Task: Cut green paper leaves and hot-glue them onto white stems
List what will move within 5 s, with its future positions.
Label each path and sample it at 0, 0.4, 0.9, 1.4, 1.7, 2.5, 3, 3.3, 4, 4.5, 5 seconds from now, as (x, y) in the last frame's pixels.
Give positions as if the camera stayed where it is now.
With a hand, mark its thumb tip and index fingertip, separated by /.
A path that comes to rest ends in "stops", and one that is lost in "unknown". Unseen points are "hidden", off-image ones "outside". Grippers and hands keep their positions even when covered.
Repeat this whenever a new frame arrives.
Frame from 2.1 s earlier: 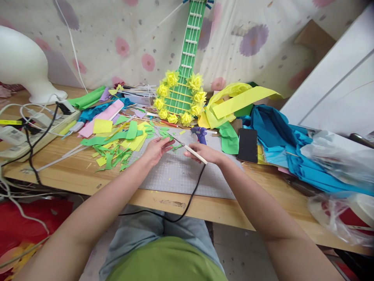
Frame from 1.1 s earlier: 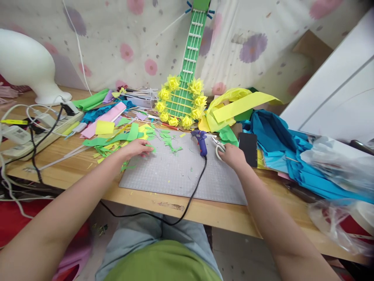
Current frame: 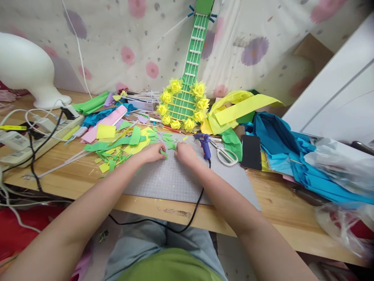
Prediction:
left hand: (165, 158)/(165, 153) (171, 146)/(166, 142) (159, 139)/(161, 141) (128, 128)/(125, 135) (134, 137)/(134, 135) (139, 138)/(138, 136) (136, 145)/(137, 141) (142, 144)/(137, 139) (154, 137)/(156, 125) (155, 140)/(162, 128) (153, 146)/(163, 134)
right hand: (178, 152)/(177, 150) (179, 145)/(181, 146) (167, 149)/(166, 147) (189, 154)/(187, 155) (195, 154)/(194, 156) (225, 153)/(228, 157) (224, 157)/(226, 152) stops

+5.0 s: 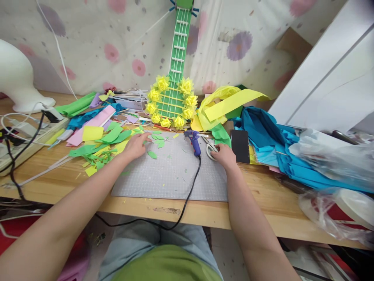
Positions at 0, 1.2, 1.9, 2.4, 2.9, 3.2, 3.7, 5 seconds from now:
white-handled scissors: (210, 148) (210, 148) (210, 148) (210, 148) (210, 148) (211, 148) (219, 138) (176, 163)
left hand: (143, 146)/(153, 133) (154, 155)/(153, 154) (131, 145)/(130, 141) (127, 150)/(128, 147) (131, 147)/(129, 148) (131, 150)/(130, 150) (134, 131)/(135, 132) (166, 152)/(165, 153)
right hand: (213, 152)/(215, 148) (212, 148)/(214, 148) (207, 151)/(209, 154) (209, 150)/(211, 150) (213, 151)/(215, 146) (213, 151)/(217, 146) (216, 139)/(216, 139) (172, 164)/(178, 154)

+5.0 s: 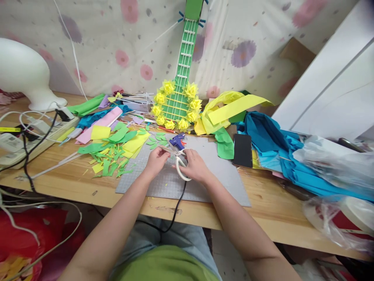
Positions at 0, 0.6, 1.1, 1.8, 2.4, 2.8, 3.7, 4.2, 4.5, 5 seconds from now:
white-handled scissors: (180, 162) (175, 163) (165, 164) (171, 160) (181, 141) (179, 154) (168, 158) (167, 157) (181, 145) (206, 147)
left hand: (170, 152)/(168, 153) (168, 153)/(166, 156) (160, 158)/(160, 162) (164, 156)/(164, 158) (168, 154)/(166, 155) (159, 145)/(157, 148) (166, 154)/(162, 154) (162, 155)/(160, 154) (160, 150)/(157, 152) (171, 157)/(171, 158)
right hand: (175, 165)/(181, 154) (169, 170)/(175, 168) (166, 172)/(171, 169) (171, 169)/(178, 165) (170, 145)/(180, 142) (172, 155)/(180, 151) (168, 167)/(174, 162) (168, 166)/(173, 163) (178, 149)/(183, 150) (208, 150)/(214, 144)

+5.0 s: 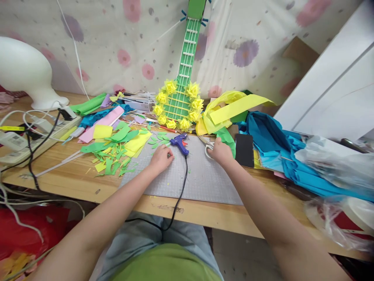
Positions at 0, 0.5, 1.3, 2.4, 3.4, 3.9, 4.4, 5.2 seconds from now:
blue hot glue gun: (180, 143) (179, 141) (197, 134) (196, 137) (190, 143) (188, 146) (183, 147) (182, 146)
left hand: (173, 157)/(172, 158) (150, 141)/(149, 139) (152, 146)/(152, 147) (151, 147)/(152, 143) (158, 141)/(155, 139) (163, 143)/(161, 139) (163, 143)/(160, 141) (163, 143)/(159, 142)
right hand: (210, 149)/(216, 144) (180, 146)/(189, 141) (200, 141)/(198, 140) (197, 143)/(203, 140) (187, 148)/(189, 152) (184, 150)/(186, 150) (179, 152)/(180, 150) (178, 151)/(180, 150)

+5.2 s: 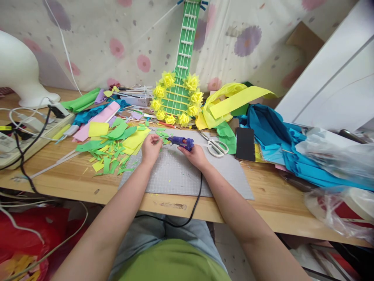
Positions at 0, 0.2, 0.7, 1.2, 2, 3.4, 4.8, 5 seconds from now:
blue hot glue gun: (183, 142) (184, 142) (195, 134) (197, 133) (198, 137) stops
left hand: (162, 139)/(159, 138) (162, 140)/(159, 138) (161, 139)/(157, 137) (150, 135)/(146, 133) (165, 144)/(161, 141) (170, 146)/(166, 143) (151, 136)/(149, 133) (147, 139)/(145, 136)
right hand: (178, 147)/(180, 146) (179, 147)/(180, 146) (189, 138)/(192, 140) (197, 138)/(205, 138) (180, 148)/(178, 148) (181, 147)/(178, 149) (173, 150)/(173, 147) (169, 156)/(173, 154)

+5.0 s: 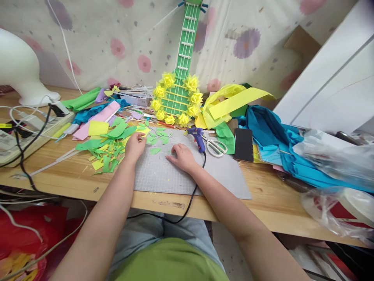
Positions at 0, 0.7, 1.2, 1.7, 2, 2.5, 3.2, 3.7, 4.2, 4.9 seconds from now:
blue hot glue gun: (198, 137) (196, 133) (195, 134) (187, 140) (180, 143) (179, 143) (198, 133) (197, 135) (198, 138) (198, 138)
left hand: (146, 138)/(145, 136) (157, 153)/(156, 150) (153, 144)/(155, 141) (160, 141)/(158, 141) (160, 141)/(158, 142) (160, 141)/(158, 141) (159, 140)/(158, 141) (155, 139)/(154, 139) (156, 140)/(155, 140) (164, 144)/(162, 144)
right hand: (168, 156)/(172, 154) (198, 140)/(200, 149) (193, 140)/(198, 138) (182, 145)/(183, 144) (176, 148)/(178, 147) (176, 147)/(177, 145) (192, 136)/(195, 138) (191, 141)/(196, 142) unknown

